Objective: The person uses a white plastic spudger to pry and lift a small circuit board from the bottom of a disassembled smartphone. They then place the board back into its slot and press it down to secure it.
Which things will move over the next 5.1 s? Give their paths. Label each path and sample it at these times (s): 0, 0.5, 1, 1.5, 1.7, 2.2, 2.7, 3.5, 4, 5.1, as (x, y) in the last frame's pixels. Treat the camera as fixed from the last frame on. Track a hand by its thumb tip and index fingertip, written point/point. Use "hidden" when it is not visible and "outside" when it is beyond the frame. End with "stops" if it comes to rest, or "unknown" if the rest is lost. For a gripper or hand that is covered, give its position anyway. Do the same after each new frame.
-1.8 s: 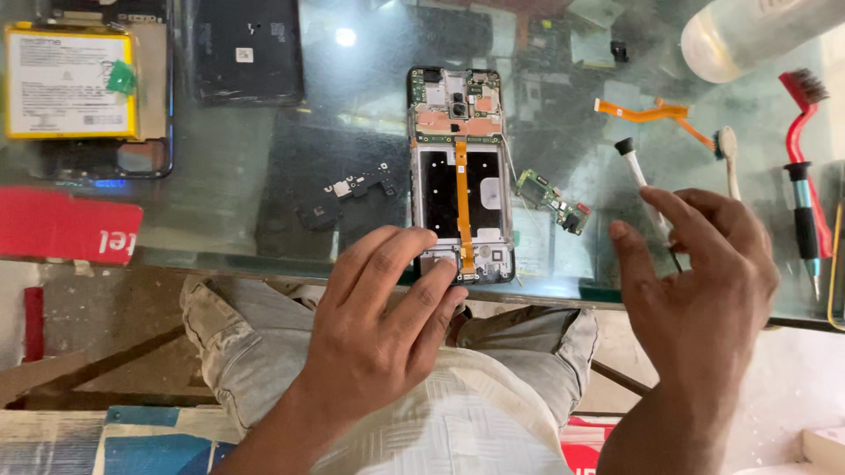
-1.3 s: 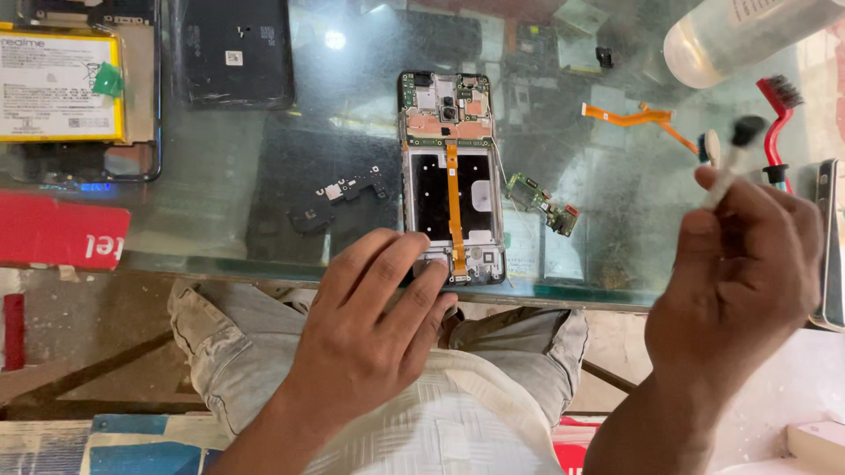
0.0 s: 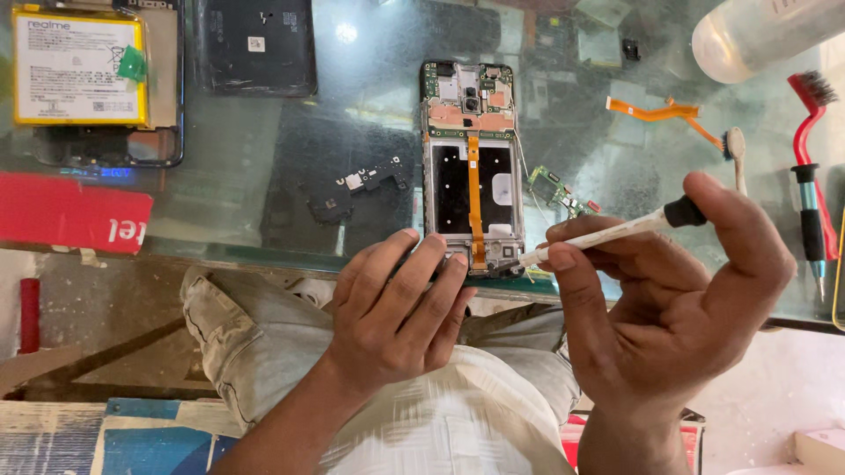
white screwdriver with black cap: (601, 237) (564, 267) (566, 253) (571, 248) (571, 252) (571, 250) (572, 251) (560, 247) (564, 250) (585, 243)
left hand: (468, 287)/(462, 256) (472, 292)/(461, 259) (470, 290)/(462, 256) (469, 290)/(461, 256) (470, 291)/(462, 257) (468, 291)/(460, 257) (470, 291)/(461, 257) (465, 286)/(478, 272) stops
right hand: (567, 245)/(693, 208) (522, 278)/(623, 203) (511, 275)/(624, 180) (514, 268)/(663, 181) (496, 291)/(654, 189) (511, 273)/(640, 193) (511, 277)/(647, 194) (518, 271)/(634, 194) (508, 288)/(636, 190) (524, 257)/(668, 183)

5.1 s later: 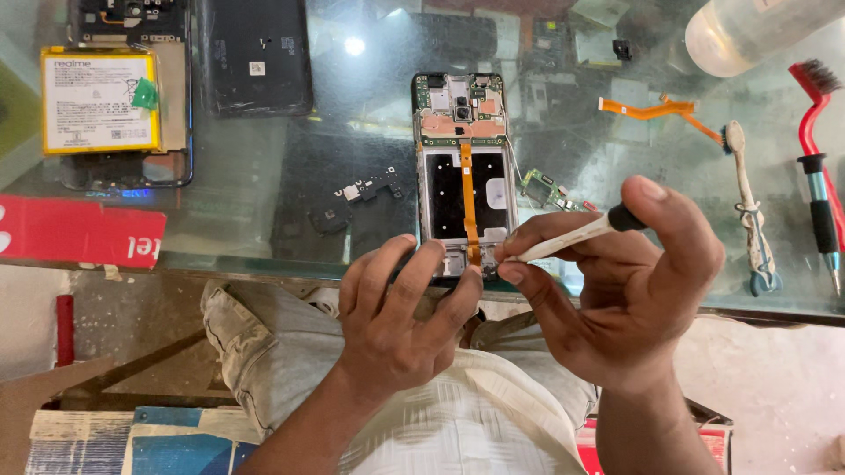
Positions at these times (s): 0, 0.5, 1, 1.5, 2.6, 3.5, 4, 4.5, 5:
white screwdriver with black cap: (568, 240) (571, 243) (566, 243) (555, 255) (564, 237) (549, 246) (524, 243) (717, 169) (668, 189)
right hand: (515, 257)/(636, 179) (519, 259)/(643, 189) (515, 261)/(632, 178) (519, 276)/(609, 205) (522, 264)/(651, 167) (514, 290)/(507, 260) (503, 289)/(507, 275) (642, 210)/(652, 186) (588, 227)/(611, 185)

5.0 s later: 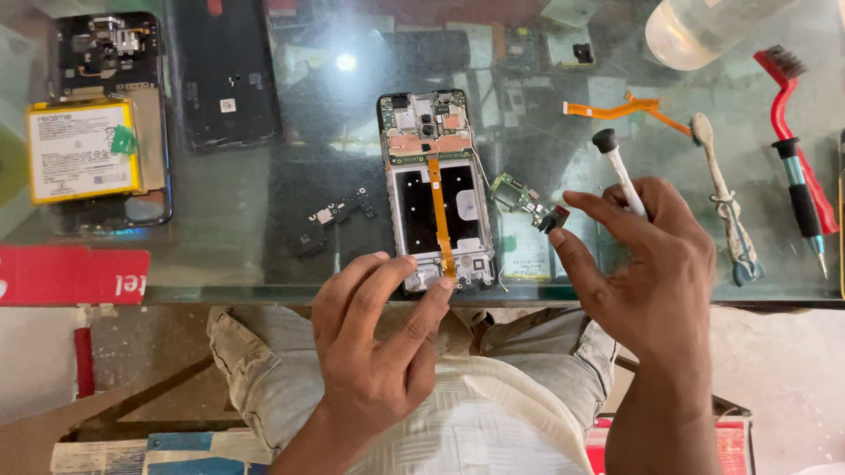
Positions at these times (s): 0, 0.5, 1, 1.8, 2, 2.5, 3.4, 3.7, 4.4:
white screwdriver with black cap: (630, 193) (634, 200) (670, 201) (519, 249) (522, 240) (520, 248) (526, 243) (544, 229) (536, 232)
small green circuit board: (531, 205) (535, 207) (550, 212) (455, 283) (455, 278) (455, 279) (461, 277) (464, 277) (467, 276)
left hand: (424, 321)/(445, 282) (442, 306)/(429, 272) (447, 285)/(438, 266) (439, 251)/(432, 243) (441, 256)/(431, 245) (438, 260)/(429, 246) (433, 290)/(434, 268) (437, 289)/(436, 264) (434, 300)/(438, 266)
right hand: (556, 235)/(573, 193) (551, 246)/(575, 209) (576, 252)/(594, 216) (496, 294)/(485, 257) (497, 288)/(485, 250) (496, 290)/(484, 253) (493, 290)/(481, 251) (510, 283)/(506, 246) (499, 287)/(495, 248)

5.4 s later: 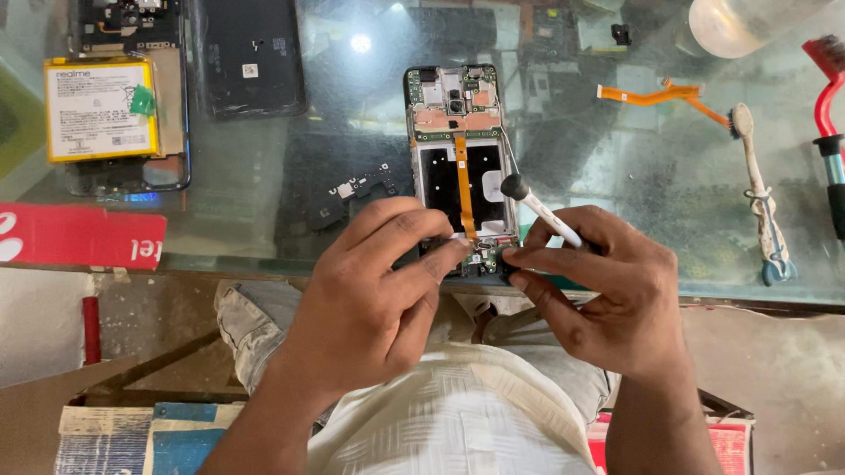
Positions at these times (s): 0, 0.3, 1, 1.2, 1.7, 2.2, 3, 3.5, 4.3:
left hand: (426, 280)/(460, 247) (406, 268)/(428, 256) (443, 286)/(440, 260) (441, 283)/(440, 260) (432, 293)/(448, 258) (433, 285)/(440, 252) (434, 290)/(449, 258) (432, 288)/(436, 270) (445, 296)/(434, 266)
right hand: (520, 277)/(515, 248) (517, 275)/(515, 246) (519, 276)/(518, 250) (518, 278)/(517, 251) (516, 277)/(512, 251) (522, 284)/(498, 257) (520, 282)/(501, 258) (520, 280)/(498, 254) (520, 281)/(500, 251)

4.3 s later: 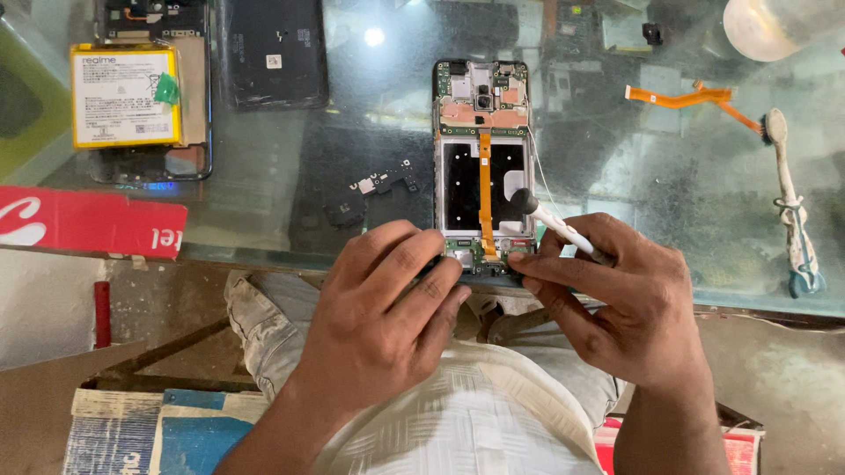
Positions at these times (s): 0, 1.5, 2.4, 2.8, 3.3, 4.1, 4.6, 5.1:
left hand: (463, 294)/(454, 263) (468, 289)/(480, 244) (469, 294)/(477, 248) (475, 288)/(475, 249) (491, 255)/(483, 233) (485, 280)/(491, 248) (480, 295)/(487, 258) (474, 298)/(487, 269)

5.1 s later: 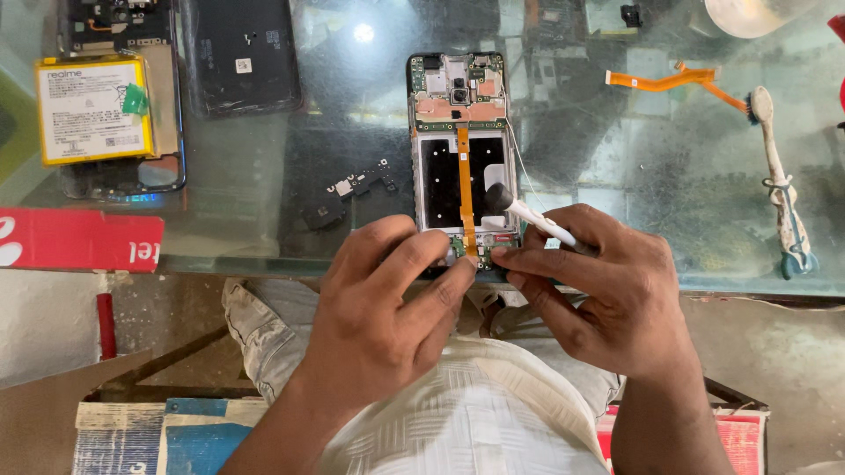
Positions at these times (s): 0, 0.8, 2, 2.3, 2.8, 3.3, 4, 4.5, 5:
white screwdriver with black cap: (548, 227) (546, 228) outside outside (764, 207) (777, 208) (706, 260) (638, 263) (615, 272)
left hand: (457, 295)/(467, 264) (469, 288)/(469, 274) (452, 276)/(463, 263) (457, 278)/(459, 264) (458, 274)/(460, 260) (459, 275)/(462, 261) (452, 283)/(464, 260) (456, 273)/(456, 251) (455, 273)/(458, 251)
right hand: (524, 278)/(505, 248) (527, 280)/(505, 251) outside outside/(837, 195) (741, 190)/(744, 180) (762, 191)/(761, 183) (706, 267)/(687, 252) (620, 266)/(612, 251) (594, 271)/(596, 249)

